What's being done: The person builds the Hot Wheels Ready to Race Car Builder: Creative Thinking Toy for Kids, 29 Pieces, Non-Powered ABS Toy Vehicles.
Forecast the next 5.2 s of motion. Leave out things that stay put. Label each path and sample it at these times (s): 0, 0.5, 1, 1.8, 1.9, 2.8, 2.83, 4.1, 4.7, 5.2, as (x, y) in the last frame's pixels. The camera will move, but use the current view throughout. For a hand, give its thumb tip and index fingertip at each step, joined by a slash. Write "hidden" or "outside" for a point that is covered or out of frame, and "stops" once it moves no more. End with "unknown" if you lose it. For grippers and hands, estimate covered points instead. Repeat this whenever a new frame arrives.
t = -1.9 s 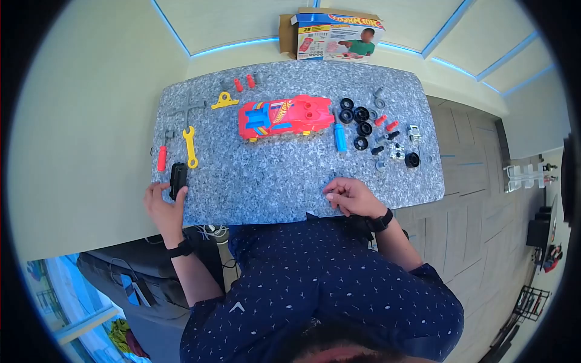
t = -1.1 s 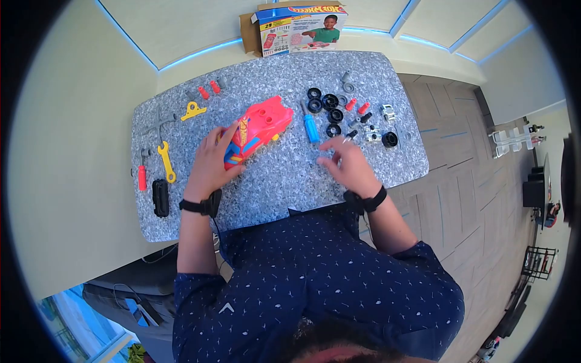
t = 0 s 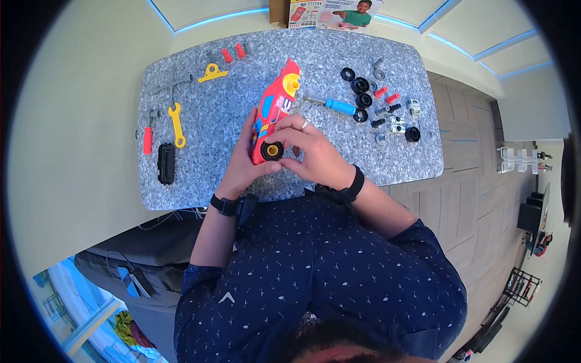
red toy car body: (275, 111) (280, 115) (284, 118) (283, 120) (283, 120) hidden hidden (284, 121) (286, 123) (289, 128)
small black wheel: (272, 150) (271, 153) (268, 157) (268, 156) (269, 156) hidden hidden (265, 159) (261, 159) (258, 163)
gray wheel rim ring: (372, 86) (372, 86) (372, 86) (371, 83) (371, 83) (271, 156) (270, 157) (266, 160) (262, 160) (259, 164)
left hand: (281, 165)/(255, 109) (283, 168)/(257, 108) (281, 177)/(260, 111) stops
right hand: (280, 165)/(272, 141) (382, 112)/(388, 98) (374, 145)/(381, 133) (375, 88)/(370, 81) (375, 87)/(370, 81) (273, 157)/(269, 149) (272, 157)/(269, 149) (341, 129)/(339, 109) (410, 99)/(413, 85) (385, 114)/(384, 105)

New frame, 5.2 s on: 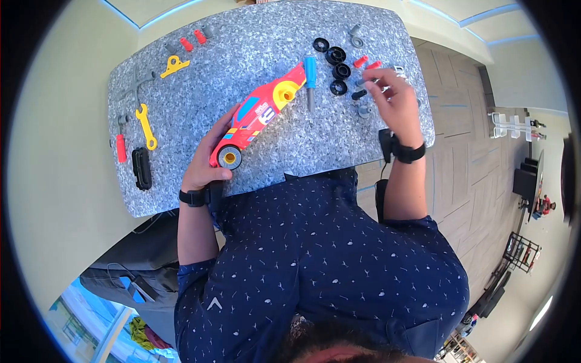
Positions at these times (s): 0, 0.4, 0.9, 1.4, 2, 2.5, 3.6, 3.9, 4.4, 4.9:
red toy car body: (257, 114) (255, 113) (256, 113) (258, 117) (248, 121) (236, 126) (231, 128) (230, 128) (233, 126) (235, 123)
small black wheel: (229, 157) (231, 156) (230, 156) (231, 159) (216, 160) (202, 166) stops
large black wheel: (398, 102) (399, 101) (401, 99) (300, 98) (279, 104) (265, 112) (263, 112) (263, 110) stops
gray wheel rim ring: (230, 158) (232, 156) (231, 157) (232, 160) (216, 161) (202, 167) stops
black wheel rim ring: (339, 87) (339, 87) (339, 87) (339, 87) (339, 87) (336, 85) (266, 112) (265, 110) stops
left hand: (235, 175)/(236, 107) (236, 174)/(232, 107) (229, 177)/(235, 107) (234, 176)/(238, 109) (216, 177)/(228, 114) (200, 178)/(216, 121) stops
right hand: (366, 86)/(364, 76) (376, 87)/(380, 72) (397, 110)/(402, 90) (303, 116)/(299, 88) (352, 92)/(354, 73) (338, 92)/(341, 84) (270, 110)/(265, 98) (266, 131)/(260, 106) (272, 132)/(272, 79) (369, 92)/(366, 76)

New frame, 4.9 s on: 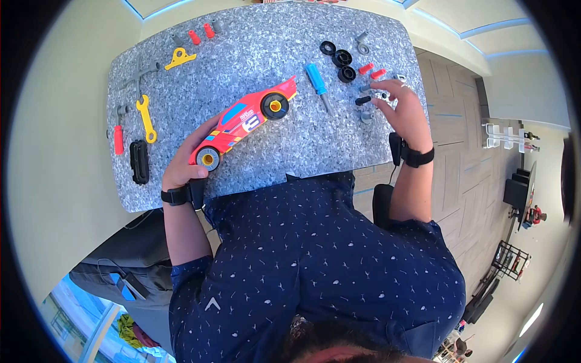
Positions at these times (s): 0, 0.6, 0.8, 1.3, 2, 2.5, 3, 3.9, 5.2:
red toy car body: (242, 122) (241, 123) (242, 122) (241, 122) (241, 120) (240, 121) (245, 121) hidden (256, 127)
blue-handled screwdriver: (319, 84) (319, 84) (319, 84) (319, 84) (319, 84) (307, 74) (201, 163) (285, 157) (302, 136)
small black wheel: (208, 159) (208, 158) (208, 158) (208, 158) (208, 157) (209, 157) (214, 159) hidden (238, 168)
large black wheel: (274, 106) (275, 105) (275, 106) (274, 106) (274, 103) (274, 104) (278, 104) hidden (291, 111)
gray wheel rim ring: (208, 160) (208, 159) (208, 159) (208, 159) (208, 158) (209, 158) (215, 160) hidden (239, 169)
black wheel rim ring: (275, 106) (276, 106) (276, 106) (275, 106) (275, 103) (275, 103) (279, 104) hidden (294, 110)
black plastic bolt: (363, 101) (344, 108) (330, 118) (283, 98) (277, 101) (276, 102) (280, 103) hidden (296, 112)
right hand: (374, 99)/(373, 84) (347, 112)/(349, 103) (325, 121)/(315, 106) (284, 107)/(289, 94) (323, 109)/(335, 88) (314, 80)/(317, 56) (309, 99)/(307, 74) (328, 115)/(328, 76) (320, 125)/(327, 104)

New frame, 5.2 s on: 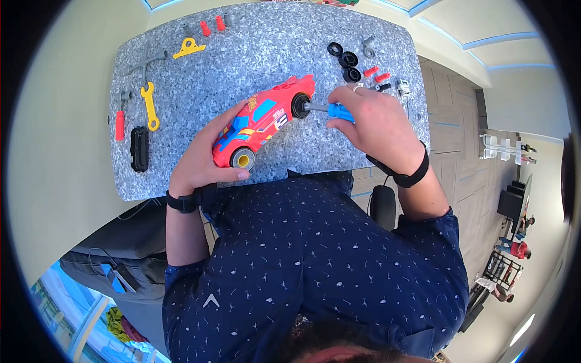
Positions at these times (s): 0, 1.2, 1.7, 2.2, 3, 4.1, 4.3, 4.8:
red toy car body: (263, 119) (256, 105) (265, 104) (260, 101) stops
blue-handled screwdriver: (333, 111) (374, 95) (309, 133) (280, 139) (305, 149) (305, 149) (303, 149) (300, 151)
small black wheel: (242, 159) (227, 144) (240, 145) (246, 143) (263, 145) (267, 147) stops
large black wheel: (300, 105) (289, 88) (298, 88) (294, 83) (286, 81) stops
gray wheel rim ring: (244, 160) (228, 144) (241, 145) (248, 143) (265, 145) hidden hidden hidden
black wheel rim ring: (301, 105) (290, 88) (299, 88) (295, 83) hidden hidden hidden hidden
black plastic bolt: (304, 106) (291, 88) (302, 88) (298, 84) (289, 82) stops
gray plastic bolt: hidden (370, 89) (276, 143) (252, 145) (269, 147) stops
left hand: (248, 177)/(243, 104) (231, 156)/(234, 101) (243, 170)/(245, 98) (254, 161)/(237, 95) (270, 160)/(234, 87) (272, 159)/(239, 90) stops
right hand: (328, 120)/(336, 100) (363, 106)/(368, 83) (281, 147)/(264, 137) (278, 148)/(271, 118) (303, 157)/(304, 125) (302, 158)/(300, 135) (301, 155)/(298, 129) (293, 160)/(293, 152)

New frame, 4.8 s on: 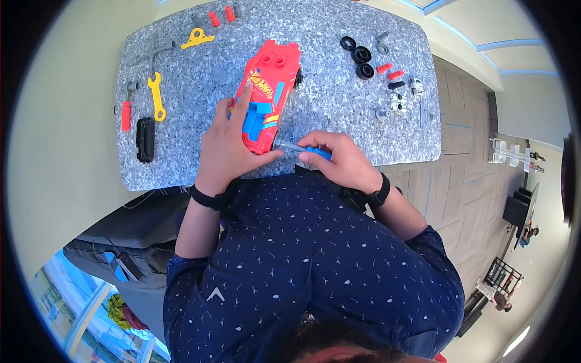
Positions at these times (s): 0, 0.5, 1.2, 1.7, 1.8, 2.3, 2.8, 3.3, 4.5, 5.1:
red toy car body: (269, 94) (272, 95) (272, 102) (278, 105) (273, 113) (271, 110) (255, 87) (276, 107) (271, 103) (273, 98)
blue-handled screwdriver: (309, 151) (308, 152) (393, 116) (340, 126) (336, 143) (362, 68) (351, 95) (360, 93) (366, 59) (280, 137)
small black wheel: (364, 71) (364, 71) (364, 71) (364, 71) (364, 71) (365, 70) (333, 95) (332, 84) (310, 71) (311, 70)
large black wheel: (298, 77) (301, 79) (291, 126) (274, 139) hidden hidden hidden hidden hidden hidden
large black wheel: (361, 55) (361, 55) (361, 55) (361, 55) (361, 55) (361, 55) (361, 55) (361, 55) (357, 58) (253, 135)
left hand: (278, 154)/(248, 83) (278, 153)/(251, 86) (214, 130)/(246, 95) (231, 103)/(234, 83) (248, 109)/(241, 87) (276, 160)/(277, 110) (258, 135)/(248, 87) (254, 162)/(250, 95) (241, 146)/(248, 98) (242, 148)/(248, 95)
right hand: (302, 157)/(301, 148) (299, 162)/(298, 148) (379, 115)/(385, 111) (325, 138)/(326, 123) (326, 152)/(324, 139) (354, 76)/(368, 64) (334, 109)/(332, 85) (328, 102)/(333, 74) (352, 66)/(359, 48) (262, 154)/(249, 119)

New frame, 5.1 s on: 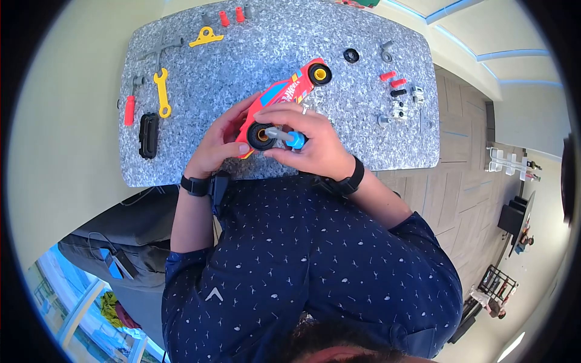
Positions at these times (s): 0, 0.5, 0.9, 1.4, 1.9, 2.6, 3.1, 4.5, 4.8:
blue-handled screwdriver: (289, 138) (380, 59) (355, 52) (352, 103) (316, 117) (317, 127) (301, 131) stops
large black wheel: (261, 135) (261, 132) (262, 134) (261, 131) (273, 144) stops
black wheel rim ring: (350, 55) (350, 55) (349, 58) (326, 108) (284, 132) (287, 145) (279, 142) (275, 142) (275, 143)
left hand: (251, 148)/(257, 96) (250, 144)/(258, 97) (250, 145)/(257, 98) (246, 141)/(257, 94) (272, 160)/(264, 98) (279, 162)/(263, 98) (276, 162)/(260, 98) stops
right hand: (269, 155)/(260, 119) (359, 61)/(370, 47) (345, 60)/(351, 51) (326, 113)/(326, 95) (287, 129)/(289, 118) (289, 143)/(292, 134) (283, 141)/(283, 129) (281, 158)/(276, 131) (276, 160)/(283, 133)

